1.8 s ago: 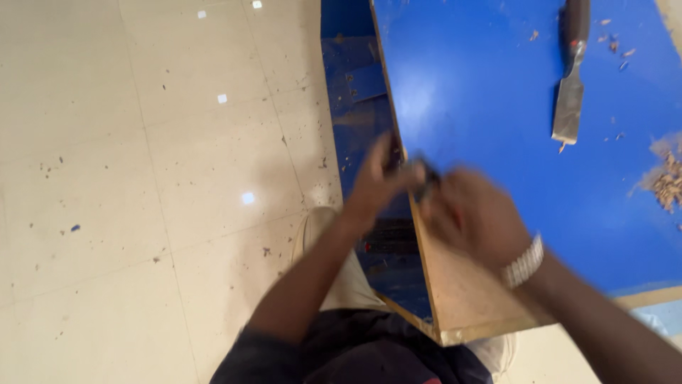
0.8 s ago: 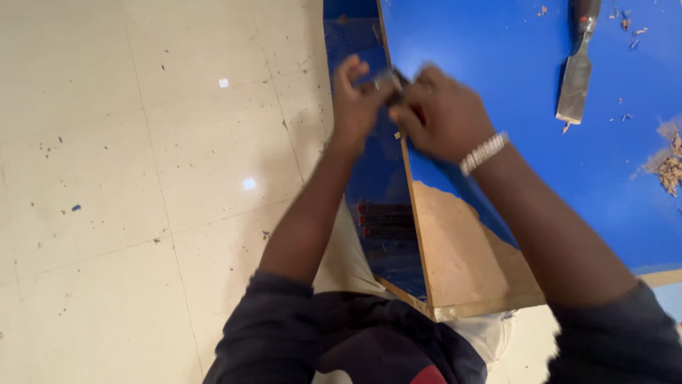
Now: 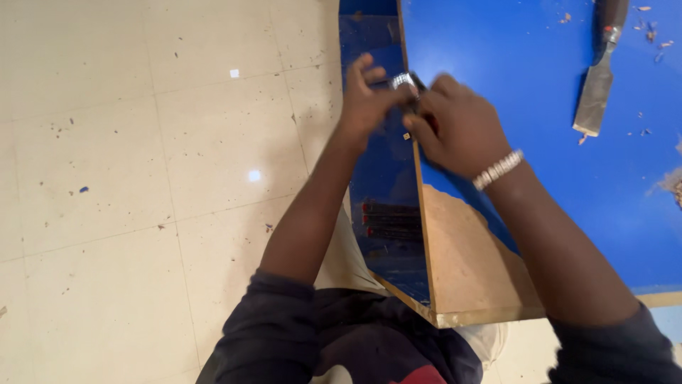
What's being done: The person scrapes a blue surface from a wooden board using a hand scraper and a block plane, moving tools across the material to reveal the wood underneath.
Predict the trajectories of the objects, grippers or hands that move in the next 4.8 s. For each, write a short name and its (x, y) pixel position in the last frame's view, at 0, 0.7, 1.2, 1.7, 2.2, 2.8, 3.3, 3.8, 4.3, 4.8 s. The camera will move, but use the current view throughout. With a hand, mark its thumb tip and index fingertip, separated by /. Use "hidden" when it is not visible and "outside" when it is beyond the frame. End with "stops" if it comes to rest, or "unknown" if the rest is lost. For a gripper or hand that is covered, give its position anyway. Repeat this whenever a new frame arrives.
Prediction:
black and red block plane: (418, 100) (422, 111) (409, 108) (460, 272) (433, 111) (421, 68) (435, 188) (456, 260) (422, 76) (458, 235)
left hand: (415, 92)/(370, 60) (420, 107)/(387, 73) (414, 102)/(375, 71) (451, 249)/(405, 186) (428, 104)/(363, 58) (419, 68)/(364, 42) (430, 178)/(395, 125) (453, 240)/(419, 181) (409, 65)/(384, 46) (455, 224)/(453, 190)
right hand: (409, 131)/(425, 126) (416, 139)/(429, 134) (413, 133)/(423, 128) (451, 293)/(458, 280) (429, 138)/(442, 134) (416, 95)/(430, 92) (430, 208)/(440, 196) (451, 285)/(458, 268) (406, 92)/(428, 94) (448, 255)/(459, 246)

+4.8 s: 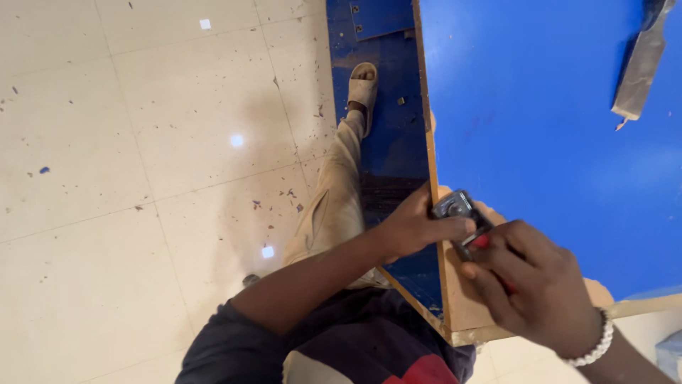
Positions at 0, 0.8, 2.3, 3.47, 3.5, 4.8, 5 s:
black and red block plane: (473, 233) (495, 144) (480, 176) (454, 183) (453, 200) (452, 138) (475, 219)
left hand: (469, 219)/(464, 175) (405, 107)/(456, 110) (431, 158)/(396, 107) (440, 250)/(446, 192) (438, 254)/(446, 195) (428, 209)/(442, 147) (435, 277)/(466, 215)
right hand: (464, 260)/(476, 249) (482, 164)/(497, 158) (469, 204)/(483, 186) (444, 228)/(455, 217) (443, 231)/(455, 219) (445, 172)/(458, 156) (457, 241)/(468, 220)

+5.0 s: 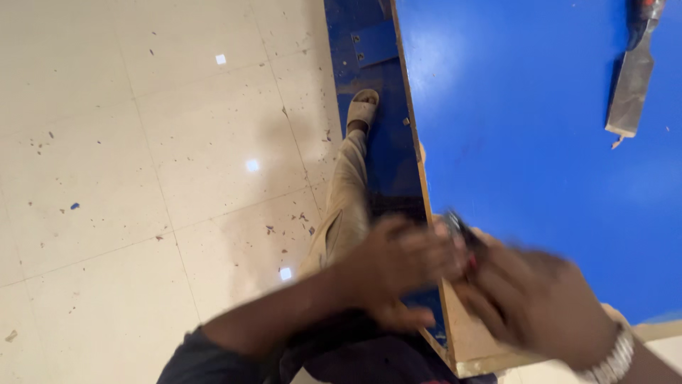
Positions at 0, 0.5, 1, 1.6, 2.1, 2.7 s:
black and red block plane: (467, 247) (383, 81) (507, 256) (533, 302) (541, 122) (530, 102)
left hand: (434, 306)/(458, 243) (391, 145)/(387, 77) (479, 337)/(493, 247) outside/(526, 303) (539, 212)/(534, 133) (509, 163)/(529, 108)
right hand: (450, 270)/(459, 249) (381, 105)/(386, 91) (490, 283)/(503, 266) (514, 335)/(525, 314) (523, 155)/(537, 144) (515, 132)/(525, 119)

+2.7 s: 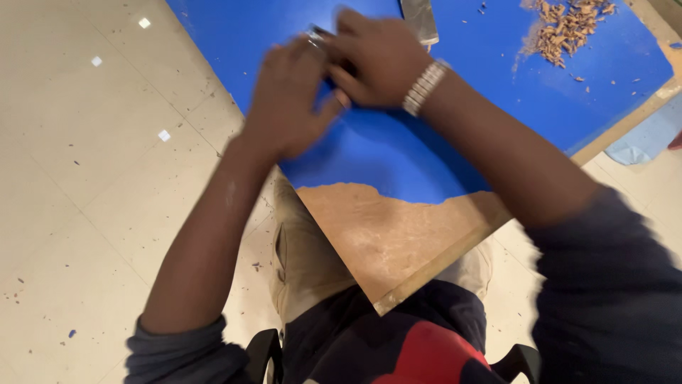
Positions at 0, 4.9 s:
black and red block plane: (328, 47) (373, 171)
left hand: (345, 107)/(332, 52) (217, 1)/(184, 3)
right hand: (335, 78)/(337, 64) (373, 201)/(387, 166)

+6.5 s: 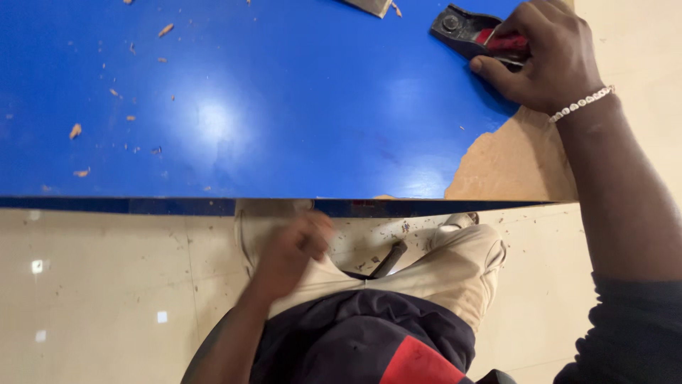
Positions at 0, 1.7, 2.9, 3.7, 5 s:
black and red block plane: (485, 37) (488, 67) (501, 78) (518, 115) (464, 63)
left hand: (336, 231)/(329, 237) (454, 114)/(469, 62) (447, 116)/(472, 67) (453, 149)/(482, 116) (431, 143)/(441, 69)
right hand: (482, 67)/(511, 45) (489, 104)/(523, 98) (481, 107)/(493, 96) (508, 157)/(522, 152) (454, 103)/(471, 97)

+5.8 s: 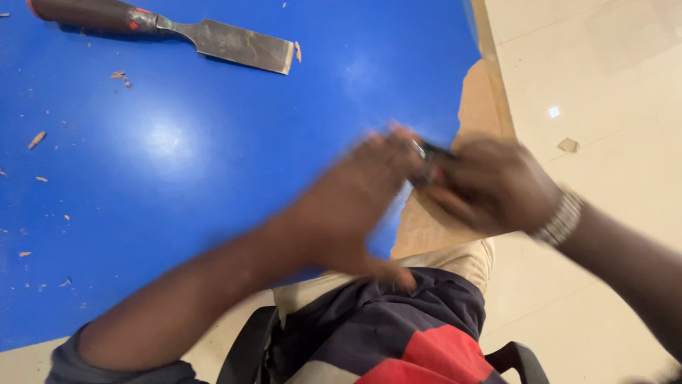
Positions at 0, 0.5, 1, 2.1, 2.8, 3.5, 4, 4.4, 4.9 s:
black and red block plane: (435, 162) (337, 55) (383, 131) (284, 14) stops
wide chisel with brown handle: (179, 29) (179, 29) (179, 29) (179, 86) (250, 122) (333, 100) (394, 184) (501, 182) (464, 237)
left hand: (402, 280)/(408, 153) (354, 113)/(309, 25) (336, 112)/(341, 61) (264, 54)/(261, 41) (341, 112)/(335, 89) (356, 87)/(349, 59) (256, 27)/(341, 71) (379, 89)/(389, 87) (408, 168)/(403, 144)
right hand: (430, 193)/(429, 176) (331, 76)/(350, 65) (389, 133)/(396, 117) (389, 53)/outside (368, 105)/(363, 86) (376, 90)/(357, 88) (448, 239)/(426, 174) (587, 231)/(595, 188) (516, 300)/(501, 239)

